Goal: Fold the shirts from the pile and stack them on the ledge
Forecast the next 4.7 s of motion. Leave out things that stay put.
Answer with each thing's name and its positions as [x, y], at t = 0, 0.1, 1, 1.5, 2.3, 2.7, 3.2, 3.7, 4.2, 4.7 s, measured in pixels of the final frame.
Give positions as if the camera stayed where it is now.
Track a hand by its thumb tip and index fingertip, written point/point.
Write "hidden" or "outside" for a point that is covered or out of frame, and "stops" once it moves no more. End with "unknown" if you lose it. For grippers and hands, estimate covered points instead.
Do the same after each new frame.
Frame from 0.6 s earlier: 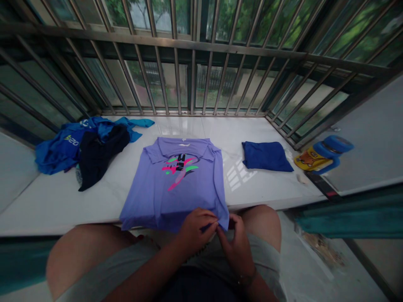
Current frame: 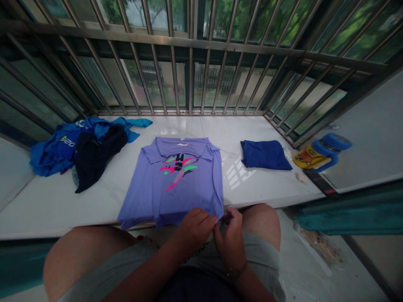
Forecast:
left hand: [213, 223]/[216, 223] [212, 224]/[216, 224] [216, 228]/[217, 228] [214, 190]/[215, 182] [220, 206]/[219, 194] [217, 230]/[218, 208] [212, 215]/[205, 211] [213, 217]/[205, 214] [218, 198]/[221, 191] [216, 198]/[218, 193]
right hand: [218, 220]/[225, 208] [220, 218]/[224, 208] [224, 217]/[226, 204] [234, 228]/[225, 214] [238, 226]/[230, 215] [229, 215]/[222, 205] [232, 219]/[229, 203] [234, 223]/[224, 213] [236, 227]/[225, 216] [229, 182]/[230, 186]

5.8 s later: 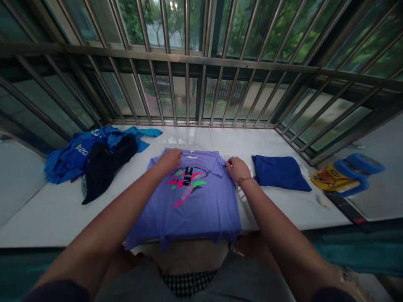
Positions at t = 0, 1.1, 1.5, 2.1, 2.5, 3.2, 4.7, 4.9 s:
lavender printed T-shirt: [188, 193] [190, 172] [191, 176] [192, 201] [193, 201] [192, 202] [191, 196] [191, 197]
left hand: [180, 156]/[182, 155] [160, 154]/[162, 152] [155, 197]/[156, 184] [151, 230]/[153, 216] [161, 215]/[164, 214] [152, 215]/[159, 212] [144, 206]/[139, 201] [148, 208]/[143, 210]
right hand: [226, 163]/[228, 163] [224, 156]/[222, 154] [220, 199]/[218, 187] [232, 224]/[229, 218] [223, 204]/[223, 204] [229, 209]/[222, 206] [236, 197]/[238, 192] [235, 201]/[235, 193]

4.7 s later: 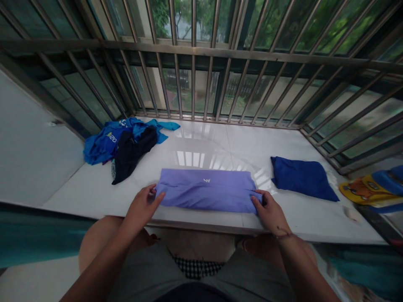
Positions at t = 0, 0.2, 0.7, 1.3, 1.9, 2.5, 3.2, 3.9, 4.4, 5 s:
lavender printed T-shirt: [207, 190] [207, 190] [207, 202] [207, 192] [209, 193] [228, 195] [211, 193] [210, 195] [212, 195] [209, 193]
left hand: [164, 193]/[159, 188] [167, 195]/[162, 196] [151, 229]/[157, 226] [158, 195]/[152, 202] [165, 193]/[160, 193] [188, 198]/[194, 199] [189, 183]/[188, 184] [183, 188]/[179, 189] [193, 185]/[185, 188] [188, 205]/[190, 206]
right hand: [252, 196]/[254, 192] [251, 200]/[251, 192] [261, 229]/[253, 225] [257, 203]/[263, 214] [255, 204]/[257, 209] [272, 189]/[275, 193] [192, 205]/[191, 205] [185, 230]/[190, 217] [193, 220]/[192, 225] [202, 208]/[202, 208]

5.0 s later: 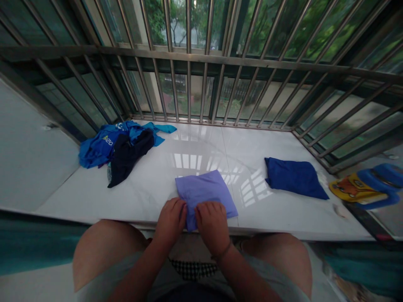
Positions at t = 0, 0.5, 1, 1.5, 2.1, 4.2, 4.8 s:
lavender printed T-shirt: [205, 194] [205, 206] [248, 191] [292, 172] [295, 174] stops
dark navy T-shirt with patterned shoulders: [128, 154] [128, 154] [128, 154] [128, 154] [128, 154] [223, 290] [204, 270]
left hand: [185, 206]/[186, 207] [195, 215]/[196, 229] [240, 188]/[237, 189] [284, 180]/[281, 189] [137, 158]/[126, 152] [160, 214]/[163, 211] [108, 191]/[122, 179]
right hand: [198, 209]/[198, 209] [219, 213]/[225, 202] [266, 188]/[271, 179] [318, 177]/[325, 178] [232, 211]/[232, 203] [268, 230]/[236, 226] [266, 223]/[251, 209]

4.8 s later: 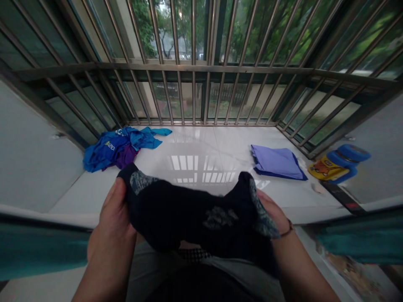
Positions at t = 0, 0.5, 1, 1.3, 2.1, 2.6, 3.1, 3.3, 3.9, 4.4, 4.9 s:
dark navy T-shirt with patterned shoulders: [198, 218] [198, 192] [200, 191] [199, 191] [201, 191] [200, 190] [197, 189] [196, 189] [199, 191] stops
left hand: [123, 176]/[131, 169] [178, 177]/[177, 170] [173, 197]/[167, 190] [173, 205]/[171, 209] [193, 178]/[191, 169] [189, 178]/[189, 171] [177, 171]/[171, 165] [171, 170]/[163, 169] [185, 172]/[182, 174] [185, 186]/[184, 179] [184, 196]/[183, 200]
right hand: [246, 192]/[236, 186] [222, 179]/[220, 169] [212, 199]/[211, 186] [213, 199]/[212, 186] [239, 170]/[244, 171] [229, 170]/[233, 171] [211, 186]/[211, 176] [211, 187]/[213, 175] [210, 188]/[212, 176] [218, 174]/[217, 171] [216, 191]/[214, 191]

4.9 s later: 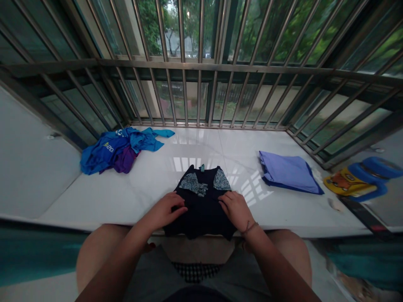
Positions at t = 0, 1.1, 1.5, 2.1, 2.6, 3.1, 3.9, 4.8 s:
dark navy T-shirt with patterned shoulders: [202, 202] [201, 203] [204, 197] [205, 201] [205, 204] [206, 183] [210, 193] [226, 195]
left hand: [185, 207]/[184, 212] [189, 173]/[186, 168] [190, 158]/[186, 156] [177, 203]/[178, 204] [186, 178]/[186, 170] [186, 151]/[185, 150] [175, 196]/[176, 196] [213, 188]/[211, 184]
right hand: [220, 202]/[217, 201] [218, 174]/[217, 168] [220, 160]/[221, 158] [242, 210]/[230, 206] [227, 180]/[226, 172] [233, 154]/[230, 152] [240, 197]/[248, 198] [223, 209]/[214, 202]

